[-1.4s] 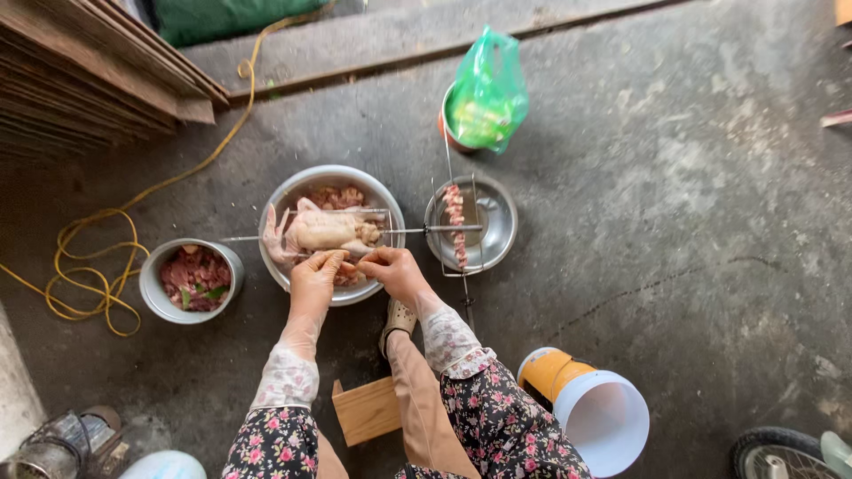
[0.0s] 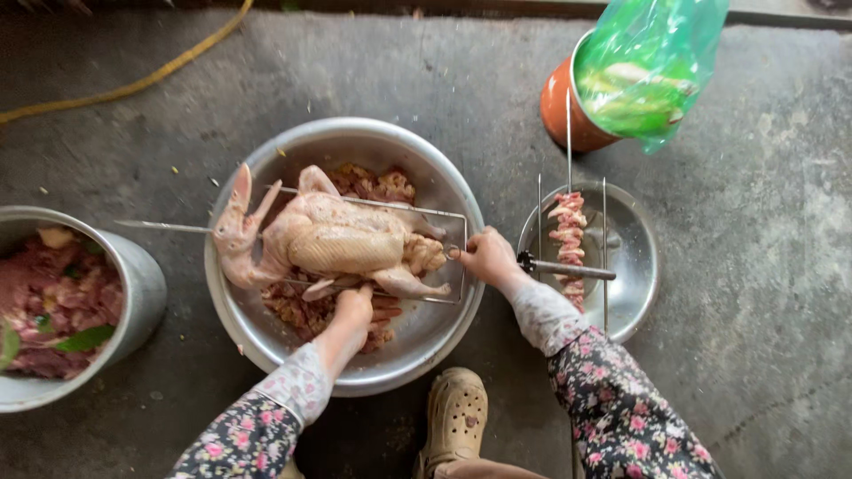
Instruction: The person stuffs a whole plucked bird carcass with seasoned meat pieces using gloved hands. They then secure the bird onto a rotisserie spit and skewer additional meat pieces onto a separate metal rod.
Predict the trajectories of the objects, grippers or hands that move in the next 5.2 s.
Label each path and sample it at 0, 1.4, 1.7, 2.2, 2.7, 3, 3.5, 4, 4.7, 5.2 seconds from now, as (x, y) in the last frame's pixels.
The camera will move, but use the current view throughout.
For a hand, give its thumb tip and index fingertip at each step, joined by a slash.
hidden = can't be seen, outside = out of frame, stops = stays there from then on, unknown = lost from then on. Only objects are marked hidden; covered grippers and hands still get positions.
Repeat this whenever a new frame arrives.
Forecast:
whole plucked duck on rotisserie spit: (346, 242) (342, 256) (345, 254) (351, 259) (361, 253) (360, 255) stops
left hand: (369, 279)/(389, 287) (347, 305)/(359, 310) (352, 307)/(364, 314) (345, 311)/(354, 314) (331, 202)/(321, 192) (336, 193)/(336, 185) (327, 196)/(328, 181) (326, 200)/(332, 183) (323, 189)/(326, 182) (353, 176)/(347, 183)
right hand: (454, 257)/(470, 252) (387, 208)/(384, 205) (342, 192)/(336, 202) (348, 194)/(341, 206) (344, 198)/(346, 195) (351, 197)/(345, 193) (345, 207)/(323, 181) (330, 200)/(333, 184) (332, 207)/(359, 207) (344, 204)/(364, 209)

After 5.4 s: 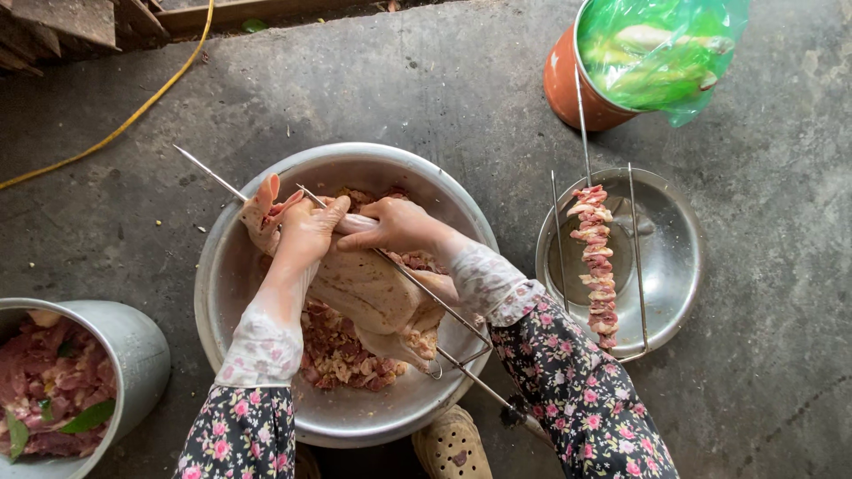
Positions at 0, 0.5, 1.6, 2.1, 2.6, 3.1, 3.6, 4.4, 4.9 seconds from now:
whole plucked duck on rotisserie spit: (365, 287) (367, 287) (375, 304) (379, 303) (381, 290) (384, 297) (375, 293) stops
left hand: (344, 198)/(343, 204) (359, 210)/(357, 220) (364, 275)/(364, 229) (373, 274)/(361, 225) (365, 234)/(353, 225) (375, 259)/(361, 238) (370, 260)/(351, 202) (374, 260)/(369, 223) (373, 227)/(367, 220)
right hand: (339, 247)/(362, 233) (345, 260)/(362, 235) (365, 277)/(362, 248) (373, 266)/(365, 225) (413, 204)/(423, 192) (412, 201)/(414, 208) (384, 238)/(384, 251) (377, 253)/(370, 243) (386, 257)/(386, 250)

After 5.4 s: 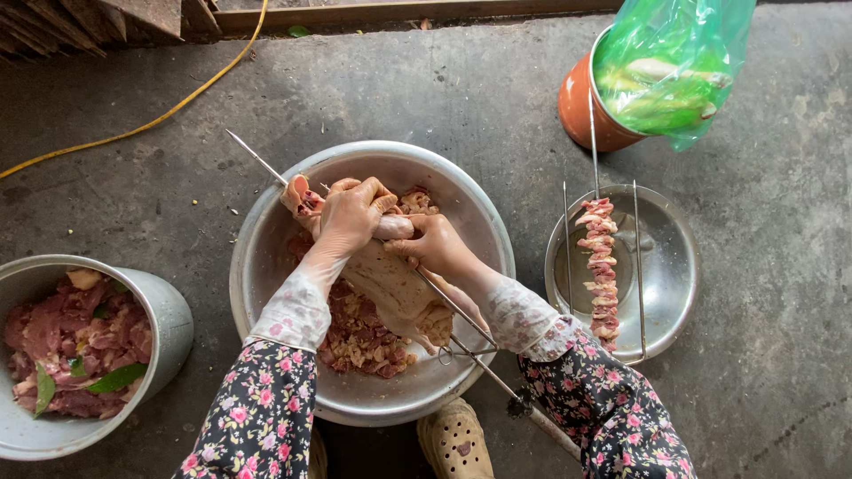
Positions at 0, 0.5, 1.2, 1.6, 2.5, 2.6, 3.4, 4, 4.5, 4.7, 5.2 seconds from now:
left hand: (393, 196)/(385, 198) (392, 220)/(393, 202) (395, 220)/(395, 204) (394, 217)/(391, 203) (392, 202)/(388, 199) (393, 198)/(388, 198) (390, 225)/(391, 207) (398, 233)/(390, 211) (390, 235)/(389, 190) (371, 228)/(383, 208) (347, 218)/(332, 211)
right hand: (389, 244)/(390, 236) (389, 224)/(384, 230) (404, 239)/(403, 227) (397, 240)/(393, 231) (400, 246)/(390, 238) (392, 242)/(383, 234) (399, 216)/(400, 210) (404, 224)/(408, 218) (435, 205)/(437, 212) (434, 200)/(438, 194) (363, 224)/(366, 221)

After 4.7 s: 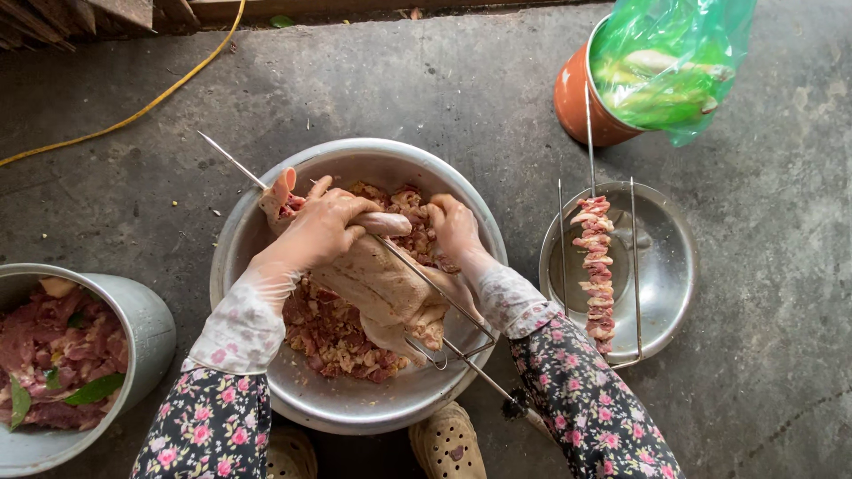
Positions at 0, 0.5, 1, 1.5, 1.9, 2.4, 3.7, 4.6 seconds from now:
whole plucked duck on rotisserie spit: (375, 277) (377, 276) (378, 285) (370, 287) (369, 298) (364, 294) (381, 286) (369, 284)
left hand: (363, 230)/(375, 210) (339, 221)/(323, 214) (334, 231)/(336, 224) (316, 245)/(313, 249) (337, 293)/(350, 256) (353, 272)/(346, 251) (373, 277)/(348, 253) (382, 241)/(363, 230)
right hand: (428, 200)/(432, 194) (355, 227)/(358, 223) (347, 267)/(373, 241) (326, 273)/(366, 248) (349, 307)/(347, 261) (362, 278)/(348, 265) (404, 214)/(399, 207) (385, 262)/(379, 252)

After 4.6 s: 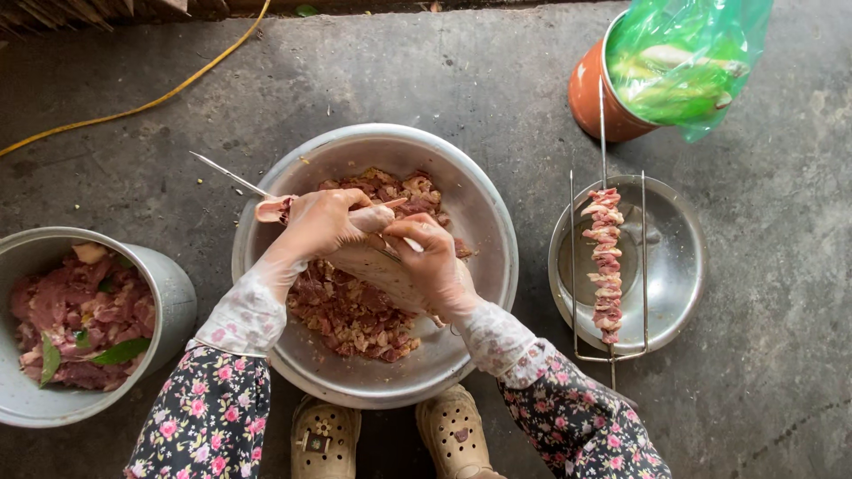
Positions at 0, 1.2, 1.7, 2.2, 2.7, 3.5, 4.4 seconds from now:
left hand: (389, 219)/(371, 210) (368, 198)/(363, 197) (368, 194)/(358, 194) (369, 214)/(370, 206) (374, 231)/(370, 213) (382, 241)/(373, 220) (384, 235)/(366, 221)
right hand: (392, 241)/(386, 231) (382, 249)/(378, 240) (376, 257)/(362, 242) (369, 230)/(366, 223) (378, 218)/(383, 211) (376, 243)/(372, 226) (378, 221)/(374, 215)

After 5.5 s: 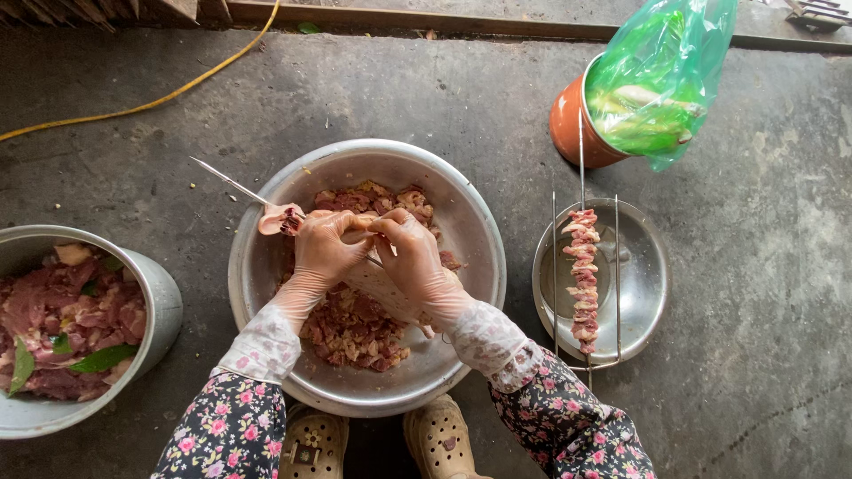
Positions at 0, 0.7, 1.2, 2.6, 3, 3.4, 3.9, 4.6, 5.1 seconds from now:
left hand: (378, 233)/(367, 222) (376, 229)/(375, 214) (376, 231)/(370, 214) (370, 238)/(370, 214) (360, 220)/(360, 216) (359, 227)/(380, 218) (370, 228)/(367, 227) (368, 232)/(360, 222) (363, 226)/(383, 220)
right hand: (372, 234)/(365, 219) (373, 230)/(378, 224) (378, 233)/(371, 223) (376, 241)/(374, 219) (373, 242)/(374, 223) (372, 241)/(373, 223) (372, 245)/(374, 232) stops

